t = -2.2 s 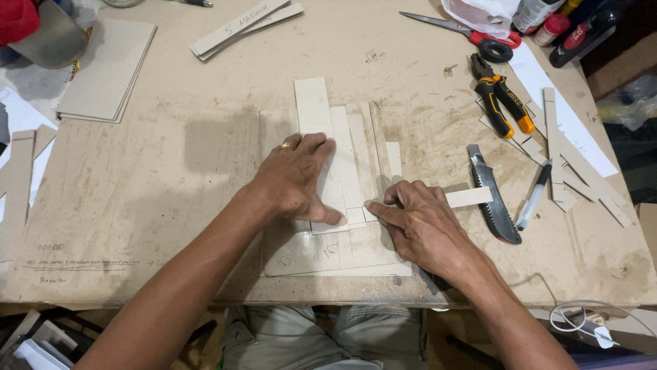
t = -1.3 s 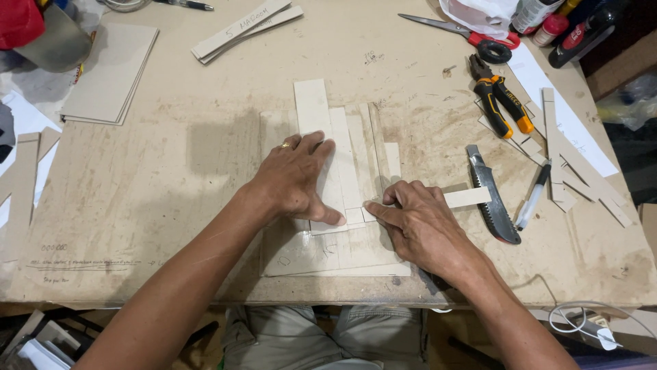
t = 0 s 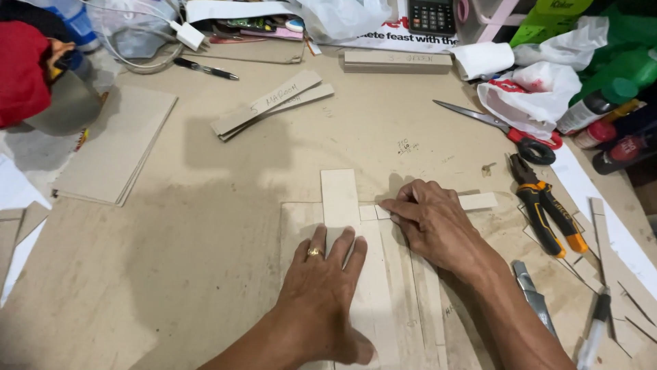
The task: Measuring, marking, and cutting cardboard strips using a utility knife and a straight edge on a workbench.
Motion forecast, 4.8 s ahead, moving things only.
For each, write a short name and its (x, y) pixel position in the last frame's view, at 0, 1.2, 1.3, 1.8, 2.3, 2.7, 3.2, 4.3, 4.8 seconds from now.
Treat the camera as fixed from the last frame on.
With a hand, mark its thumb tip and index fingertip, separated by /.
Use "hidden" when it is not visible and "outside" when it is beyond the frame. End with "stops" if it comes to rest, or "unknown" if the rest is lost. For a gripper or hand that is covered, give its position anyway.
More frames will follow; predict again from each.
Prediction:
narrow cardboard gauge strip with line marks: (428, 207) (431, 208) (432, 208) (432, 207) (466, 203) (476, 207) stops
black utility knife: (536, 303) (536, 303) (536, 303) (536, 303) (529, 299) (523, 295) (423, 286) (375, 231) (386, 303)
left hand: (367, 358)/(363, 239) (374, 355)/(365, 240) (374, 354)/(365, 239) (376, 355)/(366, 240) (372, 355)/(359, 234) (359, 345)/(355, 247) (360, 350)/(352, 247) (355, 355)/(352, 241) (360, 351)/(353, 243)
right hand: (398, 221)/(379, 207) (400, 216)/(381, 205) (402, 218)/(380, 204) (403, 217)/(379, 205) (488, 226)/(482, 193) (521, 332)/(541, 296) (423, 331)/(428, 284) (368, 269)/(369, 230) (384, 355)/(389, 301)

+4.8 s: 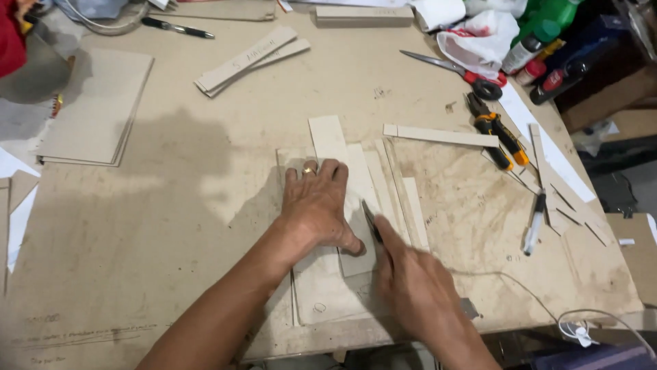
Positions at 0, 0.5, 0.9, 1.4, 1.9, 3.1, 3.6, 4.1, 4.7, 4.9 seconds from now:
black utility knife: (375, 228) (402, 302) (435, 293) (385, 182) (386, 176) (360, 180) (393, 280) (420, 236) (360, 161) (355, 161)
left hand: (361, 256)/(343, 174) (361, 257)/(343, 179) (363, 258)/(344, 179) (363, 254)/(346, 173) (357, 252)/(342, 172) (347, 251)/(342, 172) (365, 255)/(345, 178) stops
right hand: (381, 252)/(380, 213) (409, 330)/(407, 284) (439, 302)/(423, 328) (388, 198)/(385, 168) (384, 183)/(387, 173) (368, 192)/(363, 173) (409, 303)/(407, 272) (427, 255)/(419, 229) (367, 182)/(364, 154) (366, 178)/(360, 152)

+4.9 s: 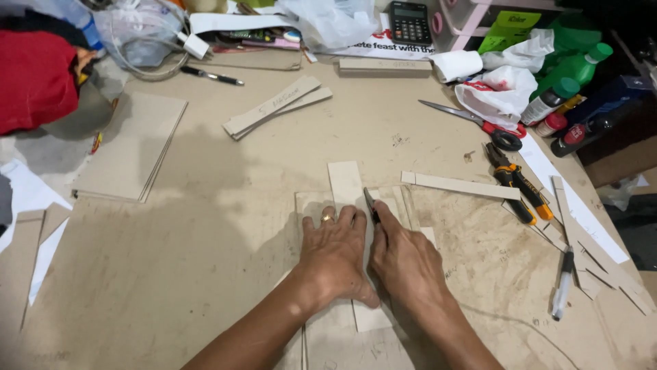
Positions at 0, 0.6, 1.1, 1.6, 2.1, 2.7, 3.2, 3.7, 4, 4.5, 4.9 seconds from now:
black utility knife: (373, 211) (401, 315) (410, 361) (393, 227) (373, 213) (409, 347) (435, 274) (423, 275) (469, 298) (483, 296) (483, 296)
gray pen with black grip: (563, 284) (563, 284) (563, 284) (563, 284) (563, 284) (563, 284) (563, 284) (563, 284) (563, 284) (586, 253) (485, 366)
narrow cardboard strip (4 MAROON): (387, 317) (387, 317) (387, 317) (387, 317) (387, 317) (387, 317) (387, 317) (473, 350) outside outside outside
left hand: (376, 309)/(362, 212) (376, 311)/(360, 220) (375, 311)/(361, 222) (375, 313)/(360, 224) (372, 311)/(359, 227) (376, 312)/(359, 226) (374, 315)/(358, 224) (383, 303)/(366, 254) (355, 320)/(349, 285) outside/(342, 346) (378, 359)/(377, 344)
right hand: (383, 228)/(378, 200) (412, 346)/(405, 299) outside/(419, 353) (399, 254)/(396, 222) (378, 230)/(373, 205) outside/(414, 333) (427, 301)/(431, 278) (403, 304)/(418, 283) (464, 311)/(465, 282) (570, 279)/(555, 252) (454, 339)/(446, 351)

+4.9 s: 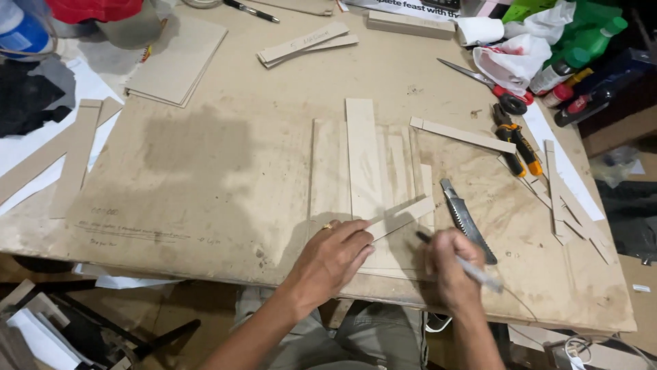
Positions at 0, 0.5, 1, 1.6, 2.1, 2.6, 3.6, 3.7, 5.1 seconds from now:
gray pen with black grip: (460, 261) (424, 228) (419, 225) (431, 222) (432, 221) (435, 221) (446, 219) (445, 218) (453, 209)
left hand: (372, 250)/(372, 239) (366, 251)/(362, 235) (363, 250)/(357, 242) stops
right hand: (438, 235)/(430, 248) (388, 233)/(382, 232) (381, 228)/(375, 226) (395, 224)/(388, 224) (397, 226)/(389, 227) (402, 225)/(394, 226) (410, 219)/(403, 219) (410, 220)/(402, 222) (421, 212)/(413, 220)

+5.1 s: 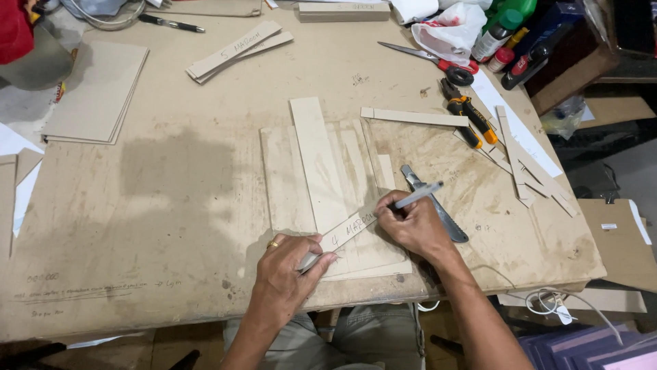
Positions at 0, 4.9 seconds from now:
gray pen with black grip: (412, 197) (499, 192)
left hand: (334, 259)/(319, 256) (316, 220)/(265, 188)
right hand: (381, 207)/(376, 216) (585, 280)/(604, 250)

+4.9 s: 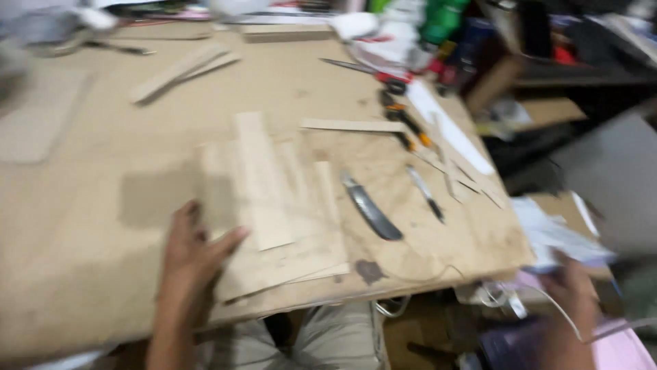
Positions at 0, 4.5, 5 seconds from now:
glass cutting plate with cardboard backing: (269, 214) hidden (31, 252)
printed white paper sheet: (560, 234) (144, 250) (274, 204)
left hand: (246, 229)/(199, 201) (104, 300)/(88, 295) (237, 265)/(229, 231)
right hand: (541, 277)/(556, 245) (431, 139)/(441, 126) (330, 218)/(337, 194)

